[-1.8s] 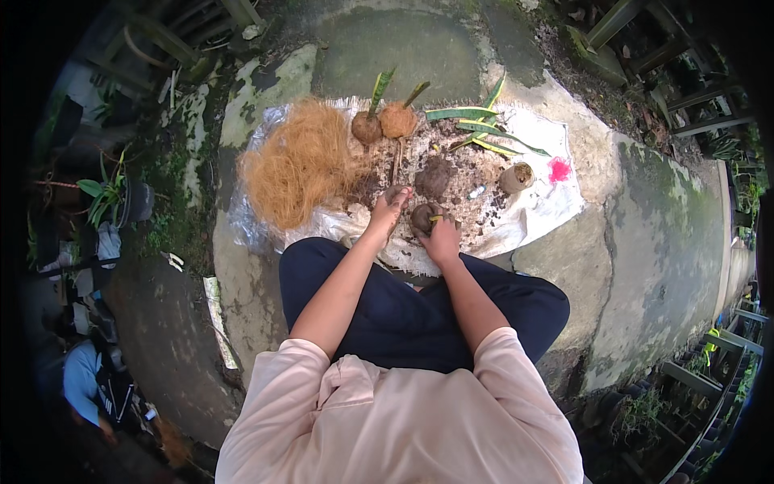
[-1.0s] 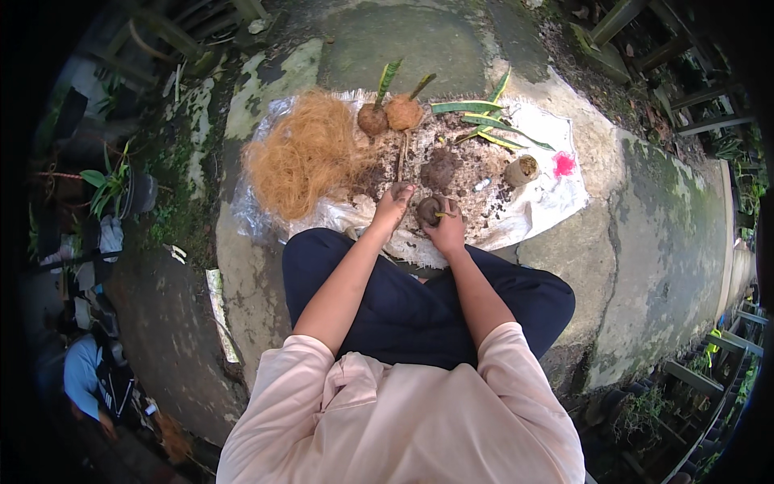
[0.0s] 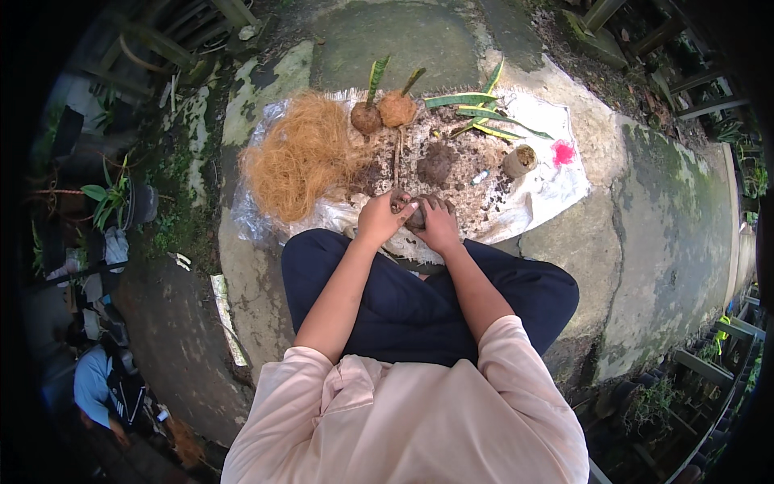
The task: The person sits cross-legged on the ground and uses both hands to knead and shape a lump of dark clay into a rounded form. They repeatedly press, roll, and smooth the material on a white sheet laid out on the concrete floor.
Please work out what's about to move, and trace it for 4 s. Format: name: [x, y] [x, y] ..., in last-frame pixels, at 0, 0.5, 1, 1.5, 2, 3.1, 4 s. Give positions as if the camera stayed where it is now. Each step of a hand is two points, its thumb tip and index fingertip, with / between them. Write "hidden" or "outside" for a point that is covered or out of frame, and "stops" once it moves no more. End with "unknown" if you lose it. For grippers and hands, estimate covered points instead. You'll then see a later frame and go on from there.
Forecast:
clay ball with snake plant leaf: [417, 214] [449, 195] [444, 195] [439, 189] [460, 198] [385, 213] [385, 200]
left hand: [416, 207]/[404, 200] [375, 173]/[383, 168] [387, 181]/[391, 181] [360, 194]/[365, 186] [363, 201]/[370, 193] [366, 199]/[397, 191] [362, 183]/[383, 178]
right hand: [410, 229]/[419, 197] [450, 190]/[451, 182] [462, 190]/[450, 179] [460, 181]/[438, 178] [483, 179]/[459, 179] [384, 222]/[383, 194] [445, 184]/[455, 157]

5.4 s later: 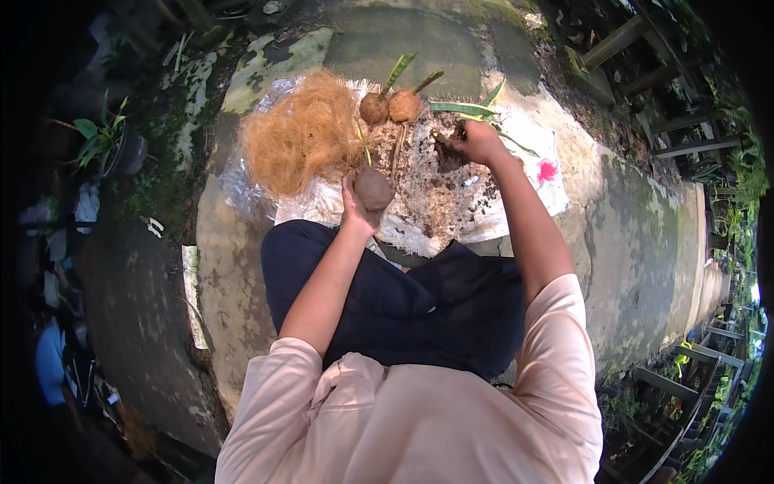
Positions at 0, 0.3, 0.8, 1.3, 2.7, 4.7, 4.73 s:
clay ball with snake plant leaf: [373, 189] [369, 191] [375, 194] [373, 192] [381, 199] [398, 201] [398, 202]
left hand: [350, 172]/[373, 169] [348, 171]/[365, 170] [352, 172]/[376, 172] [350, 171]/[374, 171] [359, 174]/[388, 176] [379, 185]/[393, 179] [380, 186]/[392, 181]
right hand: [452, 147]/[463, 133] [455, 107]/[474, 101] [471, 136]/[467, 122] [582, 66]/[575, 46] [399, 213]/[398, 191] [414, 204]/[405, 196] [415, 204]/[406, 196]

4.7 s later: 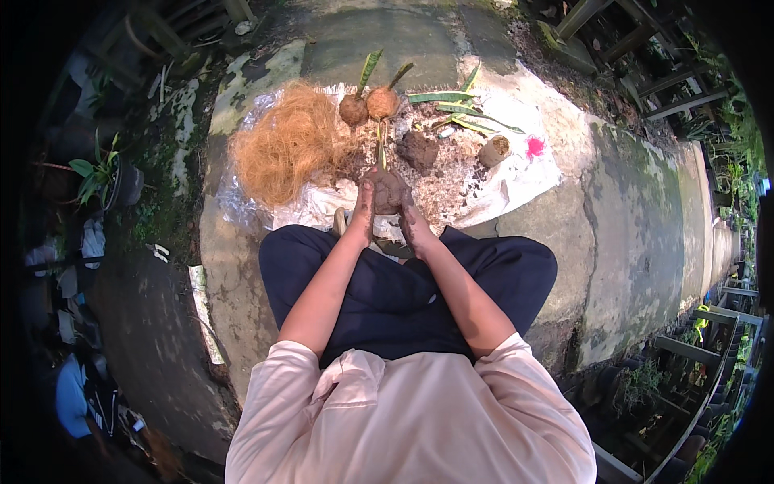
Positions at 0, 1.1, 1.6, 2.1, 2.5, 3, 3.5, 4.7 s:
clay ball with snake plant leaf: [386, 192] [368, 197] [370, 193] [375, 189] [381, 185] [370, 195] [374, 189] [379, 192]
left hand: [364, 179]/[377, 173] [343, 174]/[372, 167] [341, 173]/[368, 170] [338, 174]/[369, 164] [342, 175]/[371, 164] [343, 175]/[372, 172] [332, 167]/[376, 164] [347, 171]/[374, 170]
right hand: [402, 192]/[394, 187] [360, 212]/[367, 173] [367, 211]/[382, 162] [369, 209]/[379, 167] [372, 197]/[387, 163] [364, 200]/[362, 179] [373, 206]/[395, 154] [376, 199]/[389, 164]

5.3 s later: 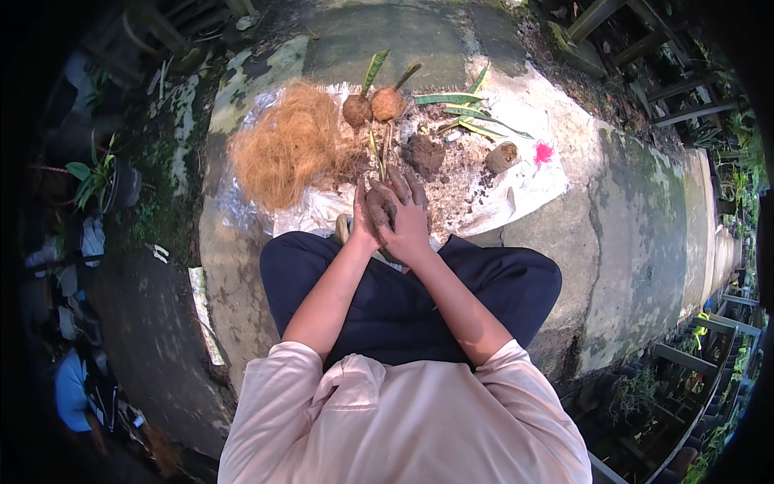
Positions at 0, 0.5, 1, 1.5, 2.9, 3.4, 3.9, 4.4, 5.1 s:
clay ball with snake plant leaf: [382, 206] [381, 202] [386, 198] [386, 196] [400, 189] [371, 194] [367, 197] [366, 190] [375, 183]
small handful of dark clay: hidden hidden hidden [420, 155] [473, 154] [458, 164] [461, 163] [451, 181] [468, 174]
left hand: [358, 181]/[390, 179] [353, 179]/[386, 181] [358, 175]/[386, 176] [359, 174]/[385, 173] [364, 161]/[399, 160] [338, 167]/[372, 166] [336, 168]/[366, 170] [337, 164]/[373, 163] [345, 155]/[381, 153]
right hand: [376, 214]/[379, 186] [383, 199]/[387, 176] [417, 171]/[412, 142] [419, 158]/[415, 145] [471, 149]/[474, 133] [448, 164]/[451, 143] [450, 162]/[453, 140] [462, 173]/[452, 161] [481, 151]/[468, 151]

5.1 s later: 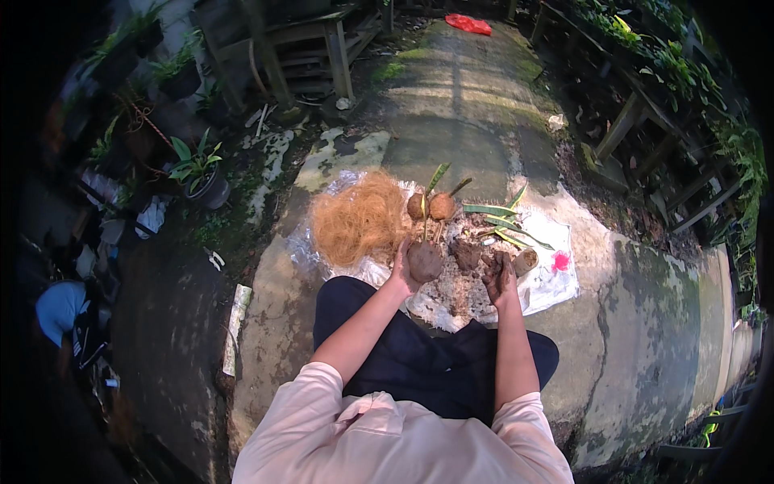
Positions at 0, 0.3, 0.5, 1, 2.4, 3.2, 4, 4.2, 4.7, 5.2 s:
clay ball with snake plant leaf: [423, 261] [426, 243] [423, 242] [425, 236] [420, 270] stops
small handful of dark clay: [495, 270] [510, 241] [521, 231] [513, 234] [479, 284] [477, 285] [478, 281] [477, 280] [476, 280] [470, 279]
left hand: [407, 235]/[432, 240] [406, 213]/[437, 214] [399, 212]/[432, 211] [397, 207]/[430, 206] [397, 245]/[425, 251] stops
right hand: [507, 252]/[497, 252] [513, 225]/[510, 219] [522, 214]/[521, 209] [512, 223]/[516, 209] [486, 270]/[476, 271] [483, 273]/[473, 271] [475, 277]/[483, 265] [473, 281]/[480, 265] stops

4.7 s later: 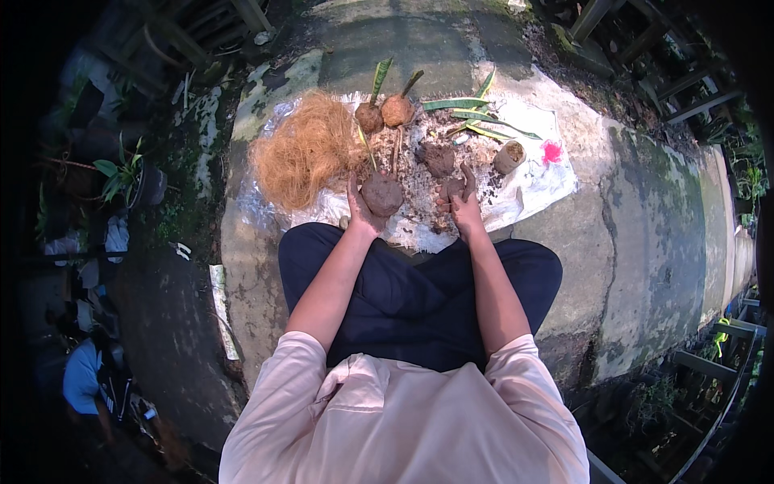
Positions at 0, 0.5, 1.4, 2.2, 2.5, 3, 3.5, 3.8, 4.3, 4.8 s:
clay ball with snake plant leaf: [381, 194] [382, 194] [387, 196] [388, 200] [392, 197] [404, 195] [399, 195] [392, 195] [394, 190] [405, 194]
small handful of dark clay: [453, 189] [447, 189] [424, 192] [407, 195] hidden hidden hidden hidden hidden hidden
left hand: [350, 172]/[382, 172] [349, 172]/[383, 171] [356, 171]/[391, 173] [359, 175]/[395, 174] [355, 171]/[395, 166] [379, 179]/[402, 178] [374, 179]/[399, 180] [364, 179]/[393, 179] [392, 184]/[397, 177] [404, 191]/[408, 180]
right hand: [449, 189]/[456, 172] [444, 189]/[456, 169] [422, 190]/[426, 173] [400, 195]/[395, 178] [380, 208]/[397, 171] [400, 203]/[405, 175] [389, 207]/[406, 175] [385, 207]/[398, 173] [406, 197]/[408, 171] [413, 195]/[425, 170]

